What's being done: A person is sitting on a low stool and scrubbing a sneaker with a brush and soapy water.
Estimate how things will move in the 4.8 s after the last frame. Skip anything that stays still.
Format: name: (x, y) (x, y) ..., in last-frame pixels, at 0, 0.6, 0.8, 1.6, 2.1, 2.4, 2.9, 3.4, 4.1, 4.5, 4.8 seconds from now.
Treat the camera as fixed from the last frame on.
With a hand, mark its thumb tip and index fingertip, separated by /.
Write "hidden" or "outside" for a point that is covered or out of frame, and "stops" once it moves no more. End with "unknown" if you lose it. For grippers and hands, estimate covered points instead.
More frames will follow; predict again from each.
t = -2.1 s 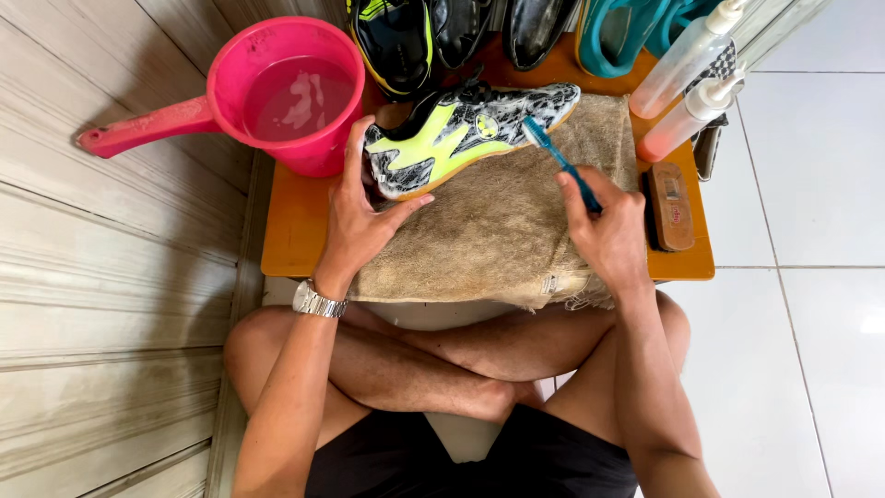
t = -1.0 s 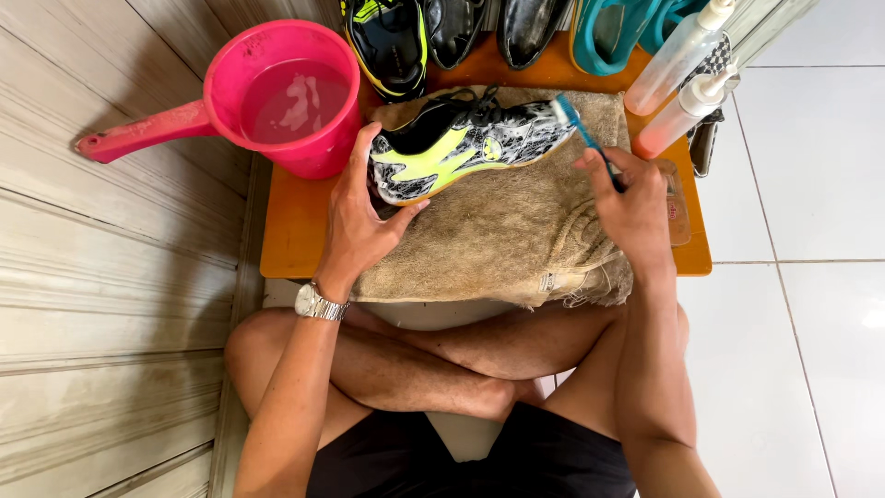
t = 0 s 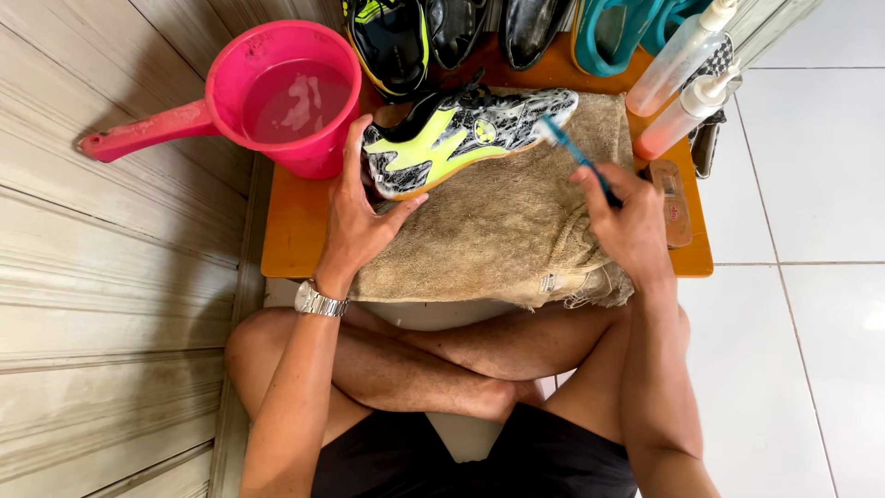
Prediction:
blue toothbrush: (581, 159) (554, 152) (527, 165) (488, 172) (499, 163) (495, 173) (547, 160) (596, 139) (589, 145) (559, 168) (566, 171)
right hand: (587, 167)/(574, 180) (551, 168)/(541, 179) (535, 173)/(526, 180) (496, 183)/(485, 191) (500, 182)/(496, 185) (498, 191)/(488, 195) (550, 172)/(544, 181) (588, 155)/(579, 163) (577, 160)/(562, 175) (563, 178)/(551, 187) (566, 185)/(556, 193)

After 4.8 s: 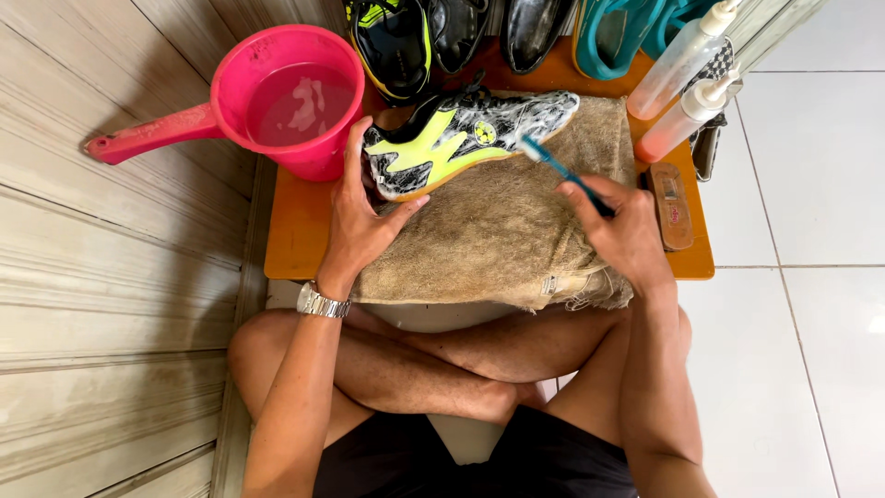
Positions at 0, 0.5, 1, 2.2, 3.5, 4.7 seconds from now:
soapy black and neon yellow sneaker: (463, 136) (470, 142) (446, 151) (465, 131) stops
blue toothbrush: (568, 174) (559, 159) (323, 71) (492, 166) (428, 194) (445, 202)
right hand: (567, 188)/(558, 197) (563, 177)/(551, 175) (326, 75)/(332, 62) (499, 181)/(492, 174) (443, 205)/(439, 195) (464, 217)/(457, 193)

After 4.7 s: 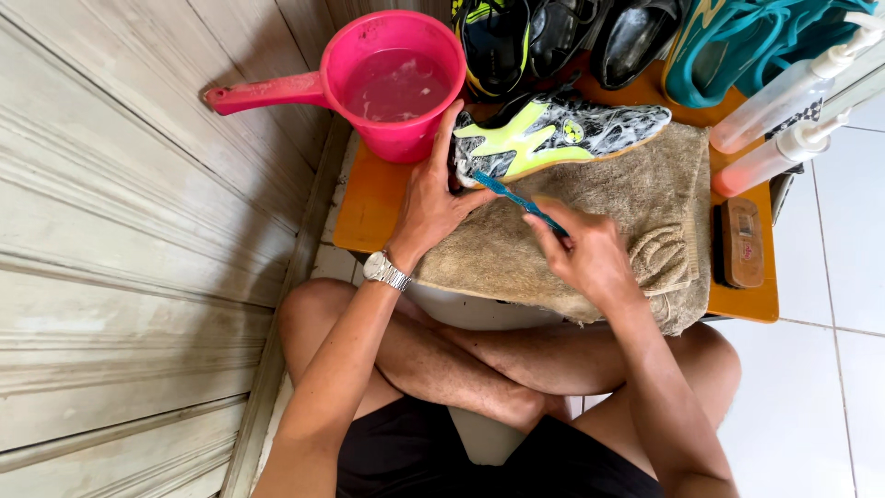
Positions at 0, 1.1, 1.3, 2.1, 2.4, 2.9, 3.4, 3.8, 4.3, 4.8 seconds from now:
blue toothbrush: (519, 202) (582, 173) (564, 191) (609, 178) (615, 168) (651, 173) (680, 169) (686, 159) (665, 167) (650, 178)
left hand: (512, 192)/(460, 98) (517, 191)/(463, 99) (516, 187)/(461, 96) (515, 196)/(473, 105) (513, 199)/(475, 107) (512, 196)/(474, 105) (512, 195)/(470, 104) (512, 189)/(465, 97) (519, 185)/(464, 90) (515, 185)/(458, 90)
right hand: (535, 220)/(532, 195) (577, 195)/(568, 189) (573, 203)/(566, 197) (619, 187)/(614, 187) (612, 184)/(603, 183) (647, 190)/(638, 193) (670, 181)/(656, 181) (669, 177)/(655, 178) (652, 189)/(644, 186) (647, 195)/(635, 192)

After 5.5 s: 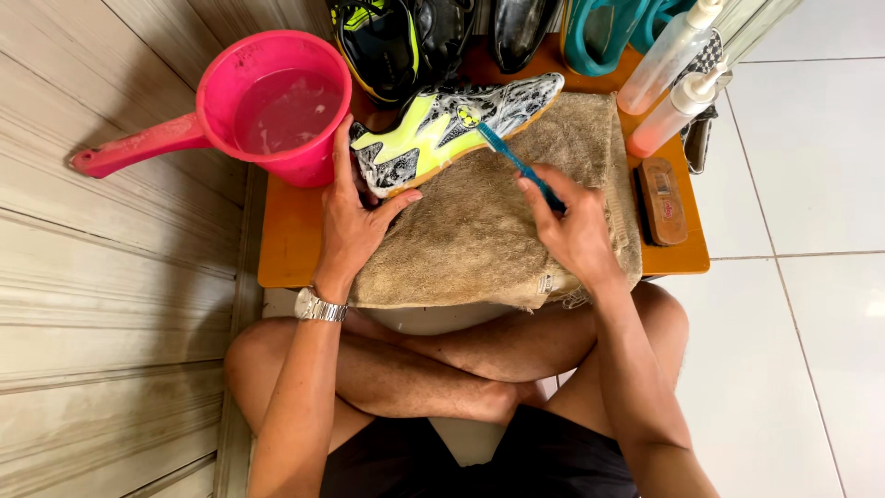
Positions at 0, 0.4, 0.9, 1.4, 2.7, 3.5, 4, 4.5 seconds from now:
soapy black and neon yellow sneaker: (449, 127) (452, 130) (451, 128) (449, 127) (451, 119) (458, 119) (461, 121) (468, 129)
blue toothbrush: (519, 163) (535, 141) (498, 164) (519, 168) (539, 156) (446, 210) (501, 166) (525, 160)
left hand: (429, 191)/(347, 109) (426, 191)/(346, 109) (424, 192)/(348, 113) (429, 191)/(345, 109) (433, 188)/(362, 107) (433, 196)/(363, 128) stops
right hand: (532, 173)/(522, 172) (523, 170)/(513, 168) (496, 188)/(490, 180) (518, 190)/(512, 181) (543, 176)/(524, 174) (455, 233)/(445, 228) (500, 192)/(494, 185) (526, 180)/(520, 174)

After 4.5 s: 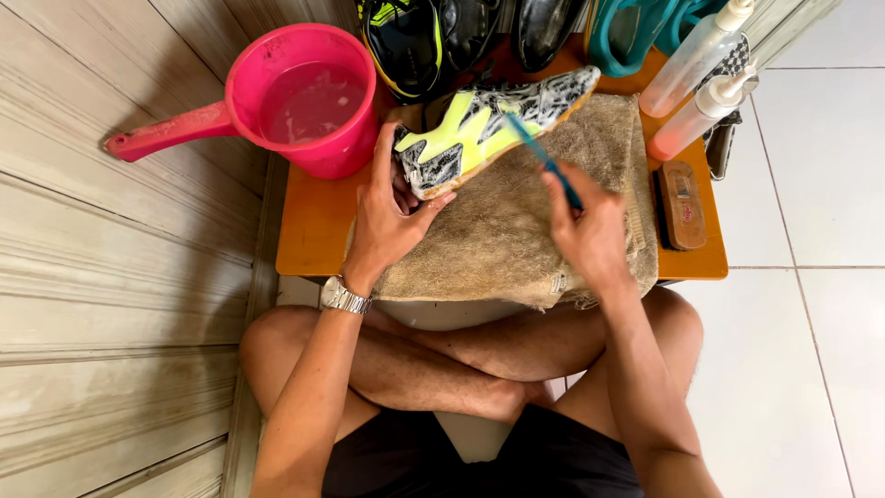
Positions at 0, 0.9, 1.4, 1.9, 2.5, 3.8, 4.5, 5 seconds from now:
soapy black and neon yellow sneaker: (489, 126) (502, 155) (500, 157) (497, 147) (496, 143) (481, 131) stops
blue toothbrush: (545, 159) (606, 164) (617, 162) (631, 171) (608, 169) (580, 174) (622, 149) (596, 155)
left hand: (451, 199)/(388, 121) (436, 210)/(417, 123) (456, 204)/(413, 122) (456, 195)/(407, 107) (457, 194)/(402, 108) (443, 178)/(381, 103) stops
right hand: (544, 179)/(539, 173) (610, 178)/(600, 182) (620, 174)/(617, 176) (637, 183)/(624, 186) (610, 187)/(603, 187) (580, 186)/(572, 181) (615, 170)/(601, 165) (594, 177)/(582, 170)

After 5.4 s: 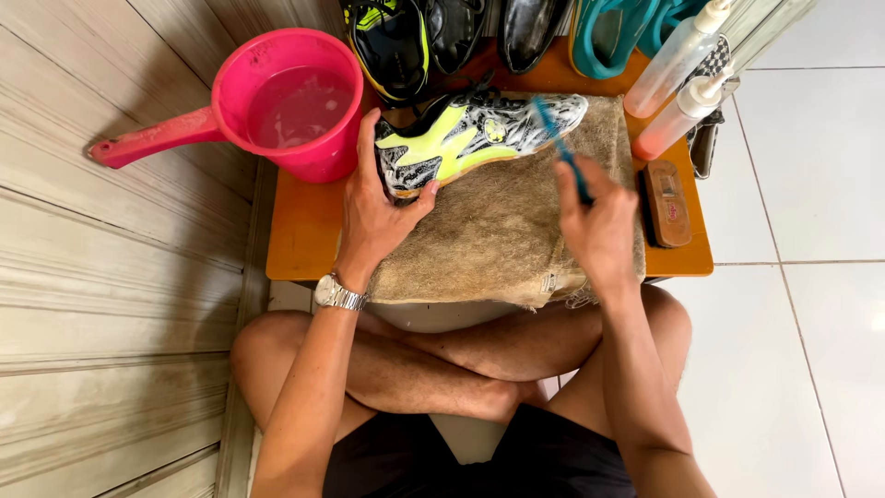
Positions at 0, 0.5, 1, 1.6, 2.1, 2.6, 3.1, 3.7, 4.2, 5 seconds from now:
blue toothbrush: (563, 149) (587, 140) (579, 149) (553, 152) (513, 156) (503, 158) (490, 167) (501, 181) (535, 164) (563, 159)
right hand: (562, 169)/(553, 168) (573, 162)/(560, 164) (575, 166)/(567, 168) (546, 172)/(539, 175) (509, 177)/(497, 175) (504, 176)/(492, 169) (491, 187)/(482, 180) (509, 195)/(500, 188) (540, 180)/(532, 176) (572, 170)/(560, 170)

